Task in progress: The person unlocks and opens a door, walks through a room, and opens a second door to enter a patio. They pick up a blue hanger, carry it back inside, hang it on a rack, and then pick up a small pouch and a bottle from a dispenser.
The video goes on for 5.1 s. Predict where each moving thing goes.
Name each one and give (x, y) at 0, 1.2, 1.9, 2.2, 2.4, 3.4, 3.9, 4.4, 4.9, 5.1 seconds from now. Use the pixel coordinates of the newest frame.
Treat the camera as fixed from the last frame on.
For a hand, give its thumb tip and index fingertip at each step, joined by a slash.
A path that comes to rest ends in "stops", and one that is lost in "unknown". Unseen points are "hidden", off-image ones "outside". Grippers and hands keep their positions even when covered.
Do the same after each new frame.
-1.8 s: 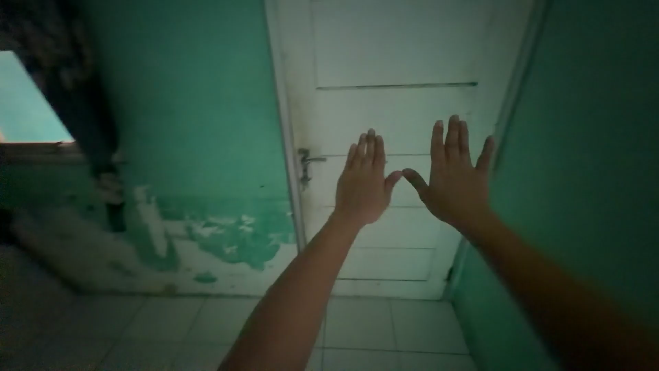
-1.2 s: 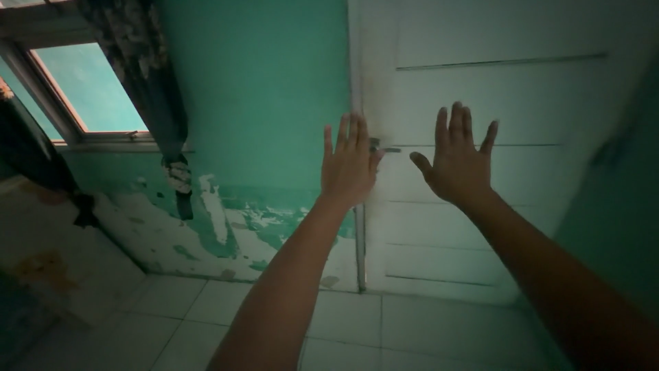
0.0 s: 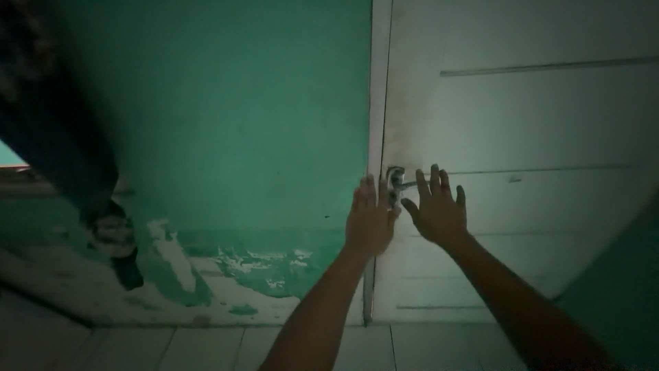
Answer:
white paneled door: (505, 160) (505, 160) (505, 160) (505, 160) (505, 160) (505, 160) (488, 170) (485, 171) stops
left hand: (398, 207)/(381, 177) (386, 216)/(382, 193) (380, 218)/(378, 197) (382, 216)/(379, 195) (380, 214)/(378, 193) (391, 231)/(386, 208) (383, 223)/(376, 201) (381, 221)/(373, 200) stops
right hand: (406, 202)/(422, 172) (399, 204)/(401, 208) (397, 205)/(394, 210) (402, 202)/(395, 207) (403, 202)/(396, 210) (402, 194)/(408, 184) (408, 197)/(408, 195) (401, 194)/(412, 193) (398, 207)/(405, 203) (396, 208)/(399, 211)

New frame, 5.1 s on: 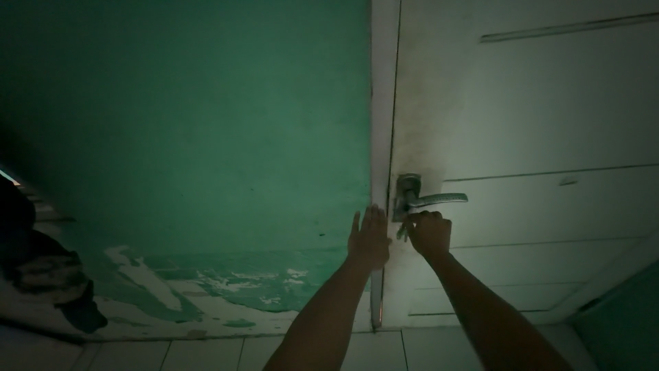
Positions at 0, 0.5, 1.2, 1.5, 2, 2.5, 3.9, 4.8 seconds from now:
white paneled door: (525, 170) (525, 170) (525, 170) (525, 170) (525, 170) (527, 168) (534, 169) (608, 233)
left hand: (388, 238)/(380, 210) (380, 237)/(371, 208) (381, 237)/(373, 209) (379, 237)/(371, 209) (393, 236)/(386, 204) (407, 240)/(401, 201) (391, 240)/(381, 193) (447, 314)/(464, 267)
right hand: (407, 222)/(410, 224) (411, 212)/(413, 224) (403, 222)/(406, 222) (410, 212)/(404, 223) (447, 211)/(471, 185) (411, 205)/(427, 198) (413, 208)/(417, 212) (473, 305)/(475, 293)

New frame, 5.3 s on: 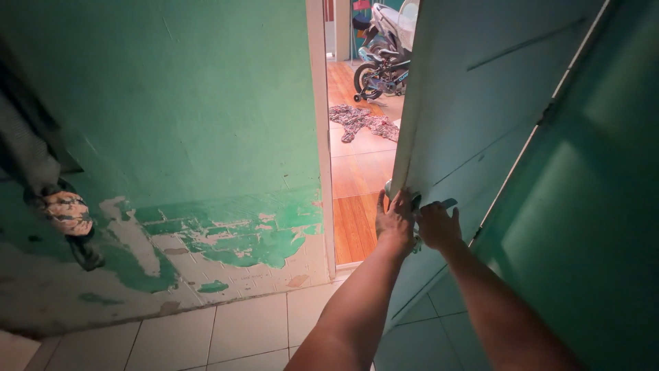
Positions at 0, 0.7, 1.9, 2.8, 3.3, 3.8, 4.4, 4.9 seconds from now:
white paneled door: (479, 155) (495, 167) (558, 176) outside outside outside outside outside
left hand: (409, 226)/(411, 193) (435, 269)/(444, 224) (513, 296)/(518, 241) outside outside outside outside outside
right hand: (419, 220)/(423, 212) (446, 242)/(450, 239) (521, 286)/(519, 268) outside outside outside outside outside

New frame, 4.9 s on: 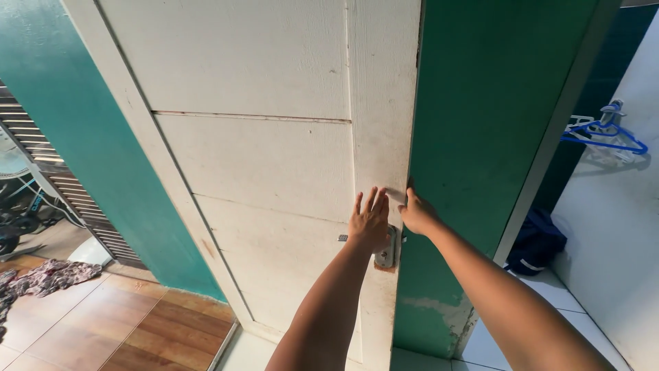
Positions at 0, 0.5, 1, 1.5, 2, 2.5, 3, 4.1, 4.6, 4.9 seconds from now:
left hand: (386, 236)/(384, 195) (387, 234)/(387, 191) (390, 226)/(391, 186) (394, 219)/(392, 180) (395, 214)/(393, 176) (395, 209)/(395, 175) (396, 206)/(384, 180) (493, 268)/(463, 235) outside/(609, 303) outside
right hand: (399, 206)/(405, 194) (398, 206)/(407, 190) (400, 207)/(409, 186) (400, 202)/(414, 178) (401, 198)/(416, 174) (400, 198)/(415, 173) (402, 198)/(412, 173) (520, 271)/(550, 237) outside outside

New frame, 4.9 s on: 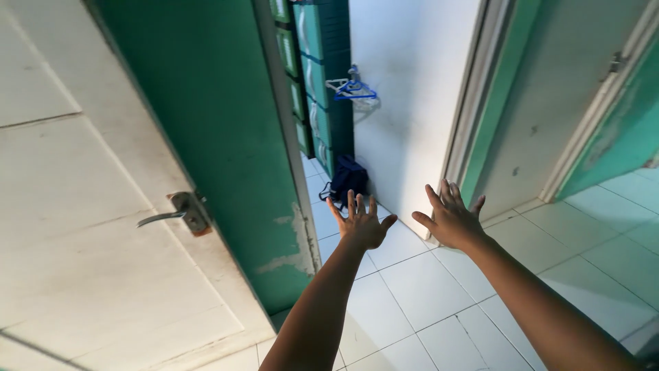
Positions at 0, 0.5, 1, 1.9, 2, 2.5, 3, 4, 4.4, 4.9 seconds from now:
left hand: (396, 215)/(372, 197) (403, 193)/(390, 167) (388, 162)/(377, 144) (397, 118)/(381, 108) (392, 117)/(378, 108) (365, 102)/(354, 92) (357, 95)/(347, 87) (349, 84)/(341, 78) (339, 85)/(334, 79) (347, 89)/(344, 85)
right hand: (414, 215)/(429, 186) (424, 188)/(438, 163) (402, 160)/(415, 140) (402, 117)/(408, 102) (398, 116)/(403, 102) (371, 100)/(377, 88) (361, 92)/(366, 81) (358, 84)/(364, 76) (357, 85)/(362, 78) (361, 92)/(366, 89)

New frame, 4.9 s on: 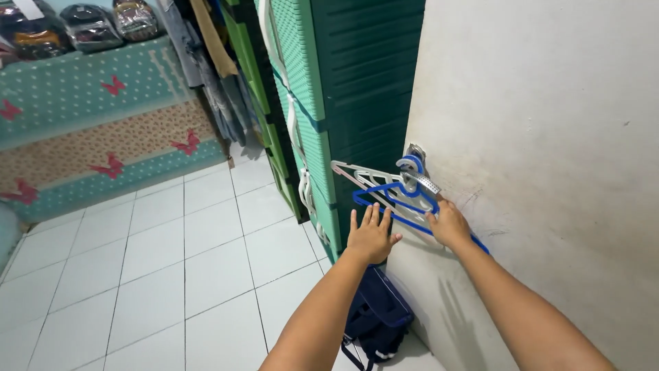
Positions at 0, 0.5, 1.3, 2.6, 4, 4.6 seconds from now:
bunch of blue and white hangers: (407, 200) (395, 195) (402, 201) (464, 244) outside outside
left hand: (400, 233)/(387, 208) (389, 223)/(376, 200) (389, 219)/(376, 195) (468, 237)/(454, 212) outside outside
right hand: (428, 214)/(439, 201) (410, 208)/(427, 196) (417, 203)/(422, 202) (472, 244)/(483, 240) (530, 349)/(522, 351) outside

